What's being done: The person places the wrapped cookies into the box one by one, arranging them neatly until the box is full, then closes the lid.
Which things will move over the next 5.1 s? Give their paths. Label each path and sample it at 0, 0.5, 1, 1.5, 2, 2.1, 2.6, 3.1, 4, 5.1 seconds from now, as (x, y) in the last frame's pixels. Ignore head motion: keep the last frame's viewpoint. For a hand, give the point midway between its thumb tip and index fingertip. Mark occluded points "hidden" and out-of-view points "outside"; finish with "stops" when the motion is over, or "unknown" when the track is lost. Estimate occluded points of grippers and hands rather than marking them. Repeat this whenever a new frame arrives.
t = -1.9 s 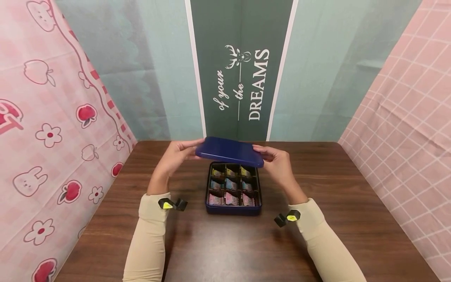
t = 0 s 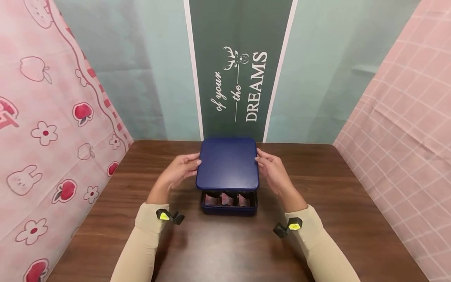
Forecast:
dark blue square tin lid: (228, 164) (228, 170) (227, 176) (229, 181) stops
left hand: (204, 158) (206, 163) (206, 171) (210, 174) (210, 177) (209, 178) (208, 178) (210, 189) (210, 193) (209, 168)
right hand: (260, 153) (257, 161) (255, 168) (255, 174) (255, 176) (255, 176) (255, 176) (255, 163) (254, 164) (259, 172)

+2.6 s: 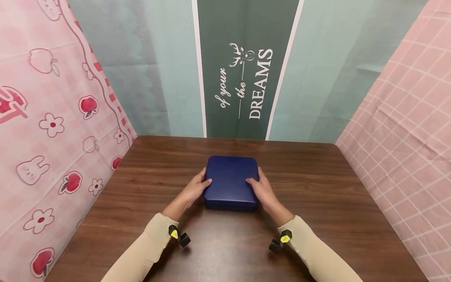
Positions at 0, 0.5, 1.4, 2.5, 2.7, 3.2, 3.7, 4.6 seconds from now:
left hand: (212, 174) (214, 185) (213, 188) (212, 165) (214, 162) (214, 160) (214, 159) (213, 172)
right hand: (258, 173) (258, 161) (257, 161) (262, 170) (261, 177) (261, 184) (263, 184) (261, 173)

